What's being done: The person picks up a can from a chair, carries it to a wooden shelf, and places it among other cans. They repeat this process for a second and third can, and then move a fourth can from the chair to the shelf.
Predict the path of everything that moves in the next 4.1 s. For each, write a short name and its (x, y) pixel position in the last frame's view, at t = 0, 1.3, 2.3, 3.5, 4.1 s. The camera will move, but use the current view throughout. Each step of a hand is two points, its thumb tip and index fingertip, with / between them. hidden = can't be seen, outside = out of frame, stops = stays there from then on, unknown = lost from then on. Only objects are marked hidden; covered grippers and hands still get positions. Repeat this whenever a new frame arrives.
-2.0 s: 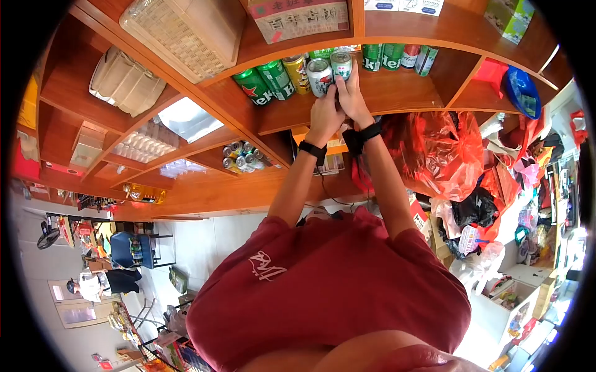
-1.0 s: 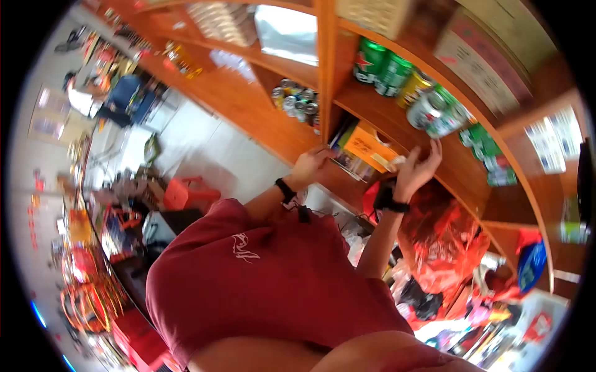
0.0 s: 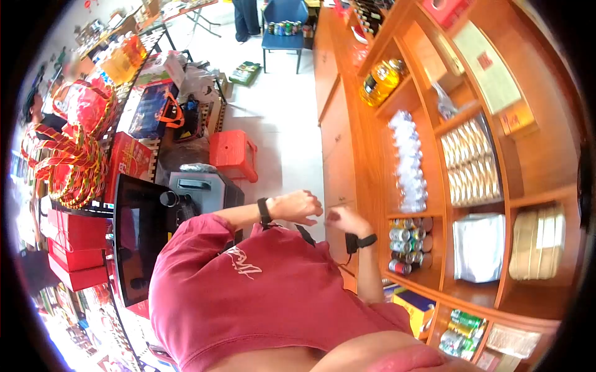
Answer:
left hand: (313, 223)/(314, 214) (294, 95)/(293, 102) (258, 69)/(258, 75) (267, 15)/(269, 17) (259, 15)/(261, 16)
right hand: (326, 223)/(329, 221) (349, 103)/(349, 106) (310, 77)/(311, 80) (292, 26)/(292, 28) (264, 12)/(264, 14)

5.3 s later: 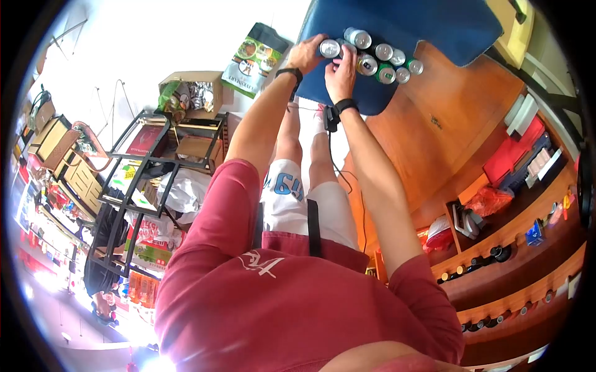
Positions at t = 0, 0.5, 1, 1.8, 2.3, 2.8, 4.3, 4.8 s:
black and gold can: (329, 49) (336, 118) (419, 306) (316, 350) (300, 338) (300, 334) (301, 320) (317, 318)
left hand: (328, 55)/(327, 37) (327, 143)/(331, 109) (405, 341)/(448, 341) (318, 364)/(321, 359) (304, 350)/(302, 347) (306, 344)/(304, 341) (304, 327)/(303, 325) (314, 322)/(317, 320)
right hand: (332, 64)/(342, 46) (325, 135)/(350, 100) (412, 340)/(443, 307) (317, 360)/(321, 357) (304, 347)/(303, 345) (305, 338)/(304, 337) (303, 322)/(303, 322) (315, 322)/(316, 323)

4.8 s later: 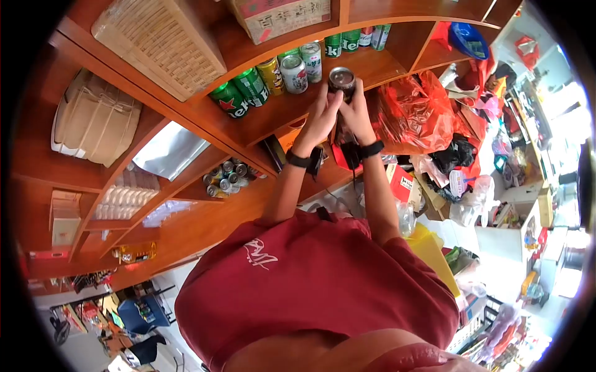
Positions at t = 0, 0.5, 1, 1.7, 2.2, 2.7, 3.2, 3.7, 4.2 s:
black and gold can: (341, 84) (338, 54) (332, 48) (327, 47) (326, 49) hidden hidden hidden hidden
left hand: (341, 94)/(338, 87) (340, 77)/(328, 63) (337, 80)/(328, 69) (330, 73)/(325, 67) (341, 89)/(334, 78) (256, 258)/(256, 257) (265, 307)/(268, 306) (254, 316)/(258, 316) (210, 309)/(212, 308)
right hand: (334, 95)/(344, 77) (326, 64)/(339, 48) (323, 59)/(338, 45) (326, 60)/(337, 43) (329, 61)/(332, 51) (267, 190)/(266, 189) (261, 239)/(265, 236) (225, 268)/(228, 265) (196, 283)/(198, 279)

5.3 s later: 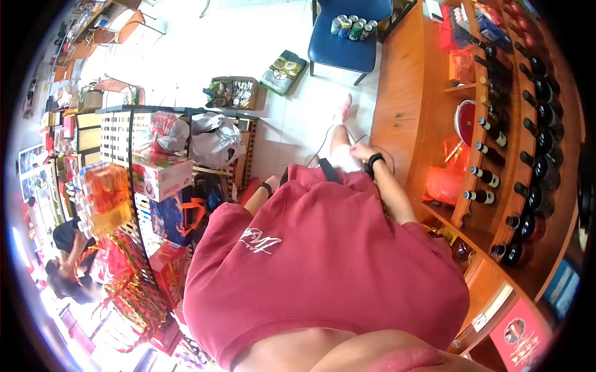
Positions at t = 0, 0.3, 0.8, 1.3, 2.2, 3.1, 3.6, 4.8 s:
blue and yellow can: (345, 29) (345, 29) (345, 29) (345, 29) (347, 29) (344, 31) outside (393, 241)
left hand: (283, 183)/(281, 184) (289, 151)/(286, 151) (324, 43)/(322, 46) (342, 30)/(337, 20) (343, 24)/(342, 20) (340, 28)/(339, 21) outside (402, 235)/(452, 234)
right hand: (349, 152)/(349, 152) (370, 107)/(369, 109) (376, 66)/(375, 68) (352, 26)/(355, 21) (346, 25)/(350, 18) (344, 29)/(346, 18) outside (405, 246)/(421, 244)

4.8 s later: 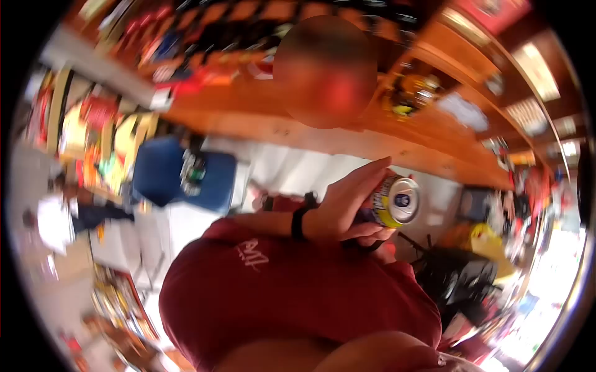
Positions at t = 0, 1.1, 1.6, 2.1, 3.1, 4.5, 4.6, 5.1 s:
blue and yellow can: (390, 202) (508, 213) (522, 201) (533, 201) (547, 173) (547, 145) stops
left hand: (379, 226)/(384, 167) (523, 208)/(529, 197) (535, 200)/(536, 190) (544, 202)/(544, 195) (550, 180)/(553, 168) (549, 156)/(547, 154) stops
right hand: (391, 213)/(396, 169) (524, 211)/(522, 213) (535, 200)/(535, 202) (544, 202)/(544, 204) (553, 175)/(556, 172) (550, 153)/(551, 152) stops

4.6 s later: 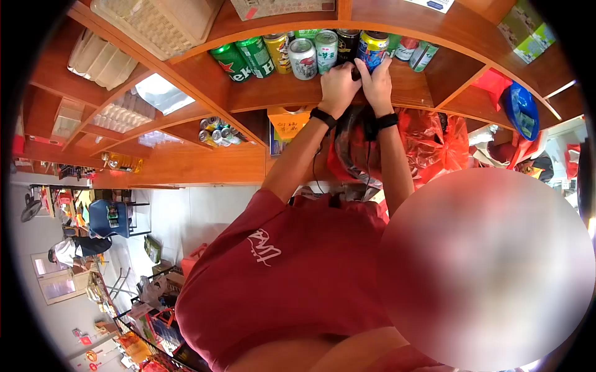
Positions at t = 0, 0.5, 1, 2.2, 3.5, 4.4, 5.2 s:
left hand: (363, 74)/(352, 72) (359, 73)/(354, 68) (357, 79)/(353, 74) (213, 255)/(216, 255) (167, 249)/(171, 251) (129, 245)/(132, 246) (129, 247)/(133, 249)
right hand: (356, 61)/(379, 54) (356, 56)/(381, 51) (355, 59)/(379, 48) (239, 199)/(238, 198) (172, 199)/(175, 197) (133, 210)/(136, 208) (117, 210)/(119, 208)

